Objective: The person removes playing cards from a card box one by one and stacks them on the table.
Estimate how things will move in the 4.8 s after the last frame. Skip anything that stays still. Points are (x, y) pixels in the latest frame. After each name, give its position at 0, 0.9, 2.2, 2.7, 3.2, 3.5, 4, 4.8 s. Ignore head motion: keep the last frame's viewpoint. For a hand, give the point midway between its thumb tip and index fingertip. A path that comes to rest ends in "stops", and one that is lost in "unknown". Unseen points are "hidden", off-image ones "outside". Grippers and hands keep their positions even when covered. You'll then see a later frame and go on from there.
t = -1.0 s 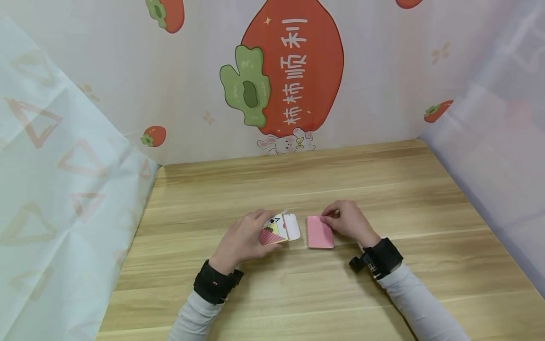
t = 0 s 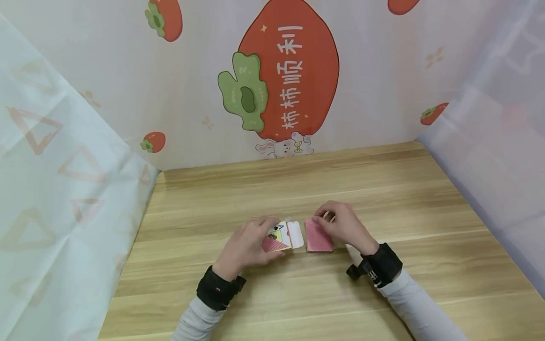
pink-backed playing card: hidden hidden (305, 225) (319, 226) (317, 231) (318, 232) (318, 232) (320, 238)
right hand: (310, 222) (292, 238) (315, 217) (320, 212) (316, 217) (317, 218) (315, 220) (303, 220)

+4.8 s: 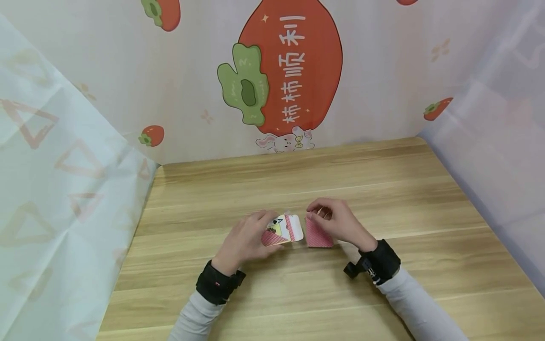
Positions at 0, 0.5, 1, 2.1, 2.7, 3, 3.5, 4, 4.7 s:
playing card box: (278, 230) (280, 233) (283, 236) (272, 234) (272, 234) (271, 235) (274, 238) (276, 240) (279, 248)
pink-backed playing card: hidden hidden hidden (300, 225) (312, 224) (316, 227) (316, 228) (318, 229) (315, 226)
left hand: (277, 233) (283, 236) (285, 239) (274, 236) (272, 236) (271, 235) (275, 239) (278, 242) (283, 251)
right hand: (304, 217) (293, 232) (294, 234) (305, 222) (315, 214) (317, 214) (317, 215) (317, 215) (294, 246)

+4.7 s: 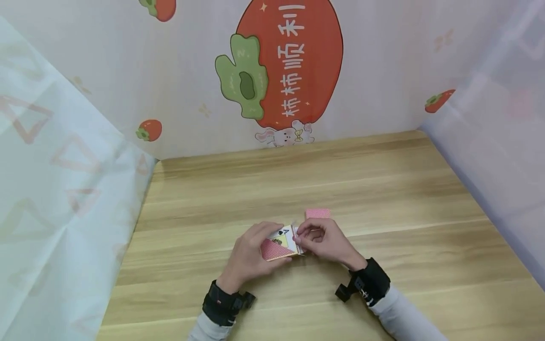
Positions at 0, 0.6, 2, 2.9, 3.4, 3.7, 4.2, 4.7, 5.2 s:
pink-backed playing card: hidden hidden (306, 220) (313, 223) (314, 223) (317, 216) stops
right hand: (294, 241) (294, 244) (319, 213) (321, 209) (321, 211) (308, 215) (289, 238) (290, 238) (301, 220)

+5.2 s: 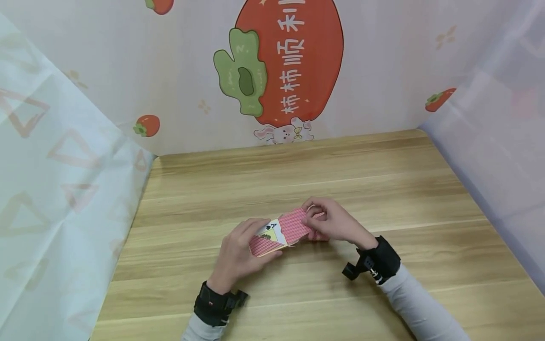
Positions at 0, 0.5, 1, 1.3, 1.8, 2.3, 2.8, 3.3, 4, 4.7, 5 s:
pink-backed playing card: (295, 225) (307, 213) (312, 222) (311, 221) (312, 222) (311, 215) stops
pink-backed playing card: hidden hidden hidden hidden hidden hidden hidden hidden (289, 225) (296, 217) (307, 216)
right hand: (299, 218) (314, 202) (316, 209) (316, 209) (315, 211) (310, 209) (285, 233) (285, 237) (293, 227) (307, 212) (311, 206)

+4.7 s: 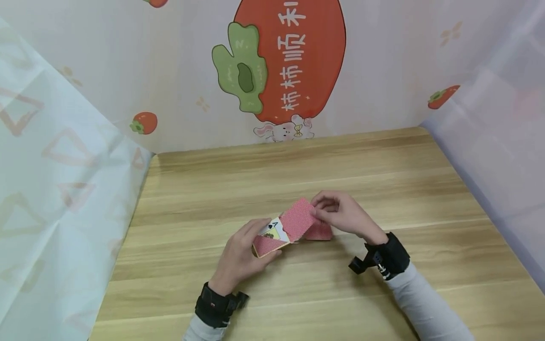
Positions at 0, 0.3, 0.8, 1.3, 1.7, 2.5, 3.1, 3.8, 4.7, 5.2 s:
pink-backed playing card: (298, 220) (307, 218) (318, 219) (316, 220) (316, 221) (319, 224) stops
right hand: (308, 212) (312, 206) (318, 206) (317, 207) (316, 208) (313, 206) (290, 235) (289, 239) (300, 224) (309, 212)

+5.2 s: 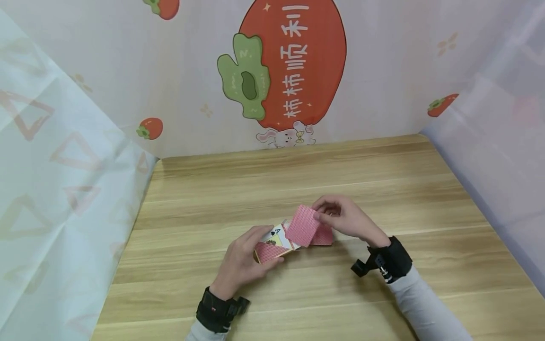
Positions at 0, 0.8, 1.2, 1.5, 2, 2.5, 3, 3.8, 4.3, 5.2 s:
pink-backed playing card: (303, 225) (317, 225) (318, 226) (317, 227) (317, 225) (317, 225) (317, 225) (317, 225) (317, 225) hidden
pink-backed playing card: hidden hidden hidden hidden hidden hidden hidden (295, 235) (304, 221) (318, 224)
right hand: (310, 216) (318, 211) (317, 214) (316, 214) (316, 214) (293, 230) (288, 241) (295, 233) (310, 212) (316, 211)

